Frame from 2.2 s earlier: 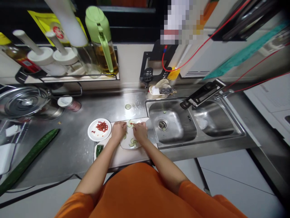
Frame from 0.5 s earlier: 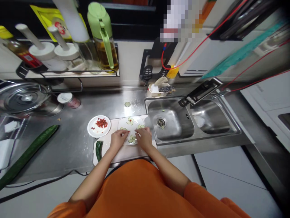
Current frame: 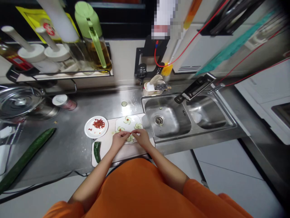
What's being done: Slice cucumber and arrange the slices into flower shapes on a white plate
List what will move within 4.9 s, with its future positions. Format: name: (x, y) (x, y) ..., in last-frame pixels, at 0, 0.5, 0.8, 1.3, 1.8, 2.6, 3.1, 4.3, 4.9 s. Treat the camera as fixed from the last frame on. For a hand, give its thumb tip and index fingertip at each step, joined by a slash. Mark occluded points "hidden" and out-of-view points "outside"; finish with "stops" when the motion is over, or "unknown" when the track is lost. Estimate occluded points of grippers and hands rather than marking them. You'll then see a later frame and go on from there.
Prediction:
left hand: (129, 133)/(129, 134) (128, 134)/(128, 135) (127, 137)/(127, 137) (129, 138)/(129, 138) (129, 138)/(130, 138) (133, 128)/(134, 128) (138, 127)/(138, 127) (128, 127)/(129, 125) (124, 133)/(124, 132)
right hand: (133, 132)/(131, 133) (134, 134)/(132, 136) (133, 137)/(133, 138) (132, 137)/(132, 138) (132, 137)/(132, 139) (140, 131)/(138, 132) (142, 128)/(141, 128) (141, 127)/(139, 126) (133, 135)/(132, 136)

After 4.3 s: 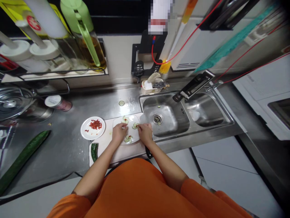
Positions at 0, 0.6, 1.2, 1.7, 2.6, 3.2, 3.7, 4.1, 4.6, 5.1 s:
left hand: (126, 127)/(127, 125) (121, 134)/(122, 133) (127, 139)/(128, 140) (127, 139)/(128, 141) (127, 139)/(127, 140) (114, 144)/(113, 142) (117, 140)/(116, 138) stops
right hand: (139, 127)/(137, 126) (131, 135)/(130, 136) (130, 137)/(129, 139) (130, 138)/(129, 139) (131, 137)/(130, 138) (143, 136)/(141, 134) stops

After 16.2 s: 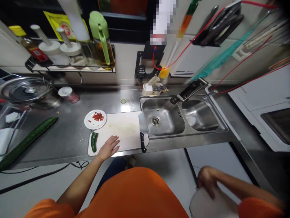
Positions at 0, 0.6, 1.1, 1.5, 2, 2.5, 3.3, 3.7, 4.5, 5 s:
short cucumber piece: (94, 142) (94, 142) (94, 142) (94, 142) (94, 142) (94, 142) (122, 133) stops
black-handled kitchen knife: (143, 131) (143, 131) (143, 131) (143, 131) (143, 131) (143, 131) (133, 125) (129, 126) (127, 125) (128, 129)
left hand: (118, 147)/(121, 141) (118, 146)/(121, 140) (118, 146)/(121, 141) (118, 146)/(121, 140) (118, 146)/(120, 141) (108, 141)/(109, 136) (123, 134)/(123, 129) stops

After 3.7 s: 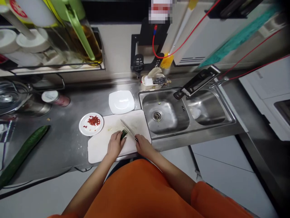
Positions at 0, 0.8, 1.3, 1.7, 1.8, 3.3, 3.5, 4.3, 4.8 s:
right hand: (138, 143)/(135, 138) (136, 137)/(132, 135) (140, 144)/(135, 141) (140, 144)/(137, 142) (140, 144)/(137, 142) (136, 140)/(133, 139) (135, 139)/(133, 138) (140, 142)/(137, 142) (141, 144)/(138, 144)

